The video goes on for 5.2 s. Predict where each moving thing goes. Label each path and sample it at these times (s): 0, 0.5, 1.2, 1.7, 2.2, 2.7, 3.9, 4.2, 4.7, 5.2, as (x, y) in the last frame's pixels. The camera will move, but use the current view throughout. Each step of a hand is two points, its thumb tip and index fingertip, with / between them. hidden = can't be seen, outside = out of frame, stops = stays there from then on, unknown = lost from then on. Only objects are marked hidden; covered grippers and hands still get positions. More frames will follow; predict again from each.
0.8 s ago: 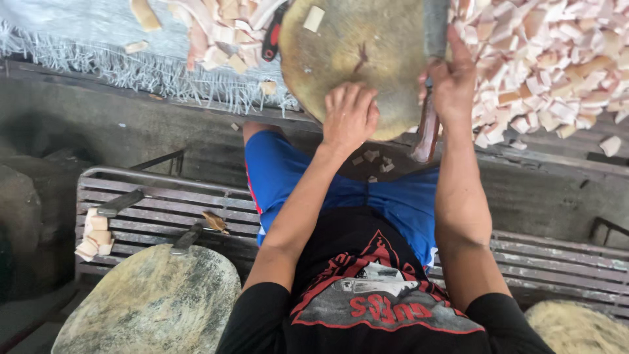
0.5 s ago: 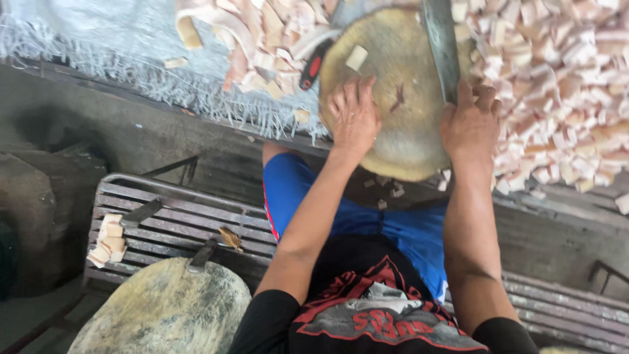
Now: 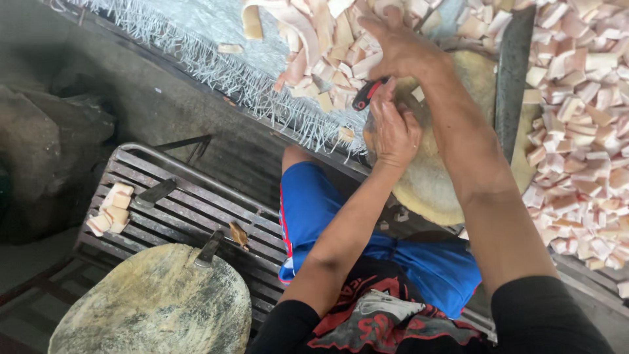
large machete knife: (510, 103) (510, 103) (510, 103) (510, 103) (500, 125) (518, 196) (479, 194) (534, 235) (533, 235) (520, 226)
bunch of pork skin strips: (307, 34) (336, 25) (395, 39) (449, 114) (437, 132) (430, 134) stops
left hand: (402, 111)/(390, 84) (345, 27)/outside (400, 66)/(385, 27) (455, 152)/(443, 106) (478, 125)/(475, 118) (484, 227)/(493, 210) (474, 238)/(489, 220) (478, 237)/(491, 221) (485, 234)/(497, 218) (484, 240)/(491, 216)
right hand: (374, 70)/(370, 17) (368, 62)/(362, 8) (409, 20)/outside (491, 168)/(511, 144) (516, 214)/(540, 208) (535, 294)/(559, 286) (512, 329)/(539, 317) (533, 346)/(572, 348) (535, 349)/outside (520, 347)/(555, 346)

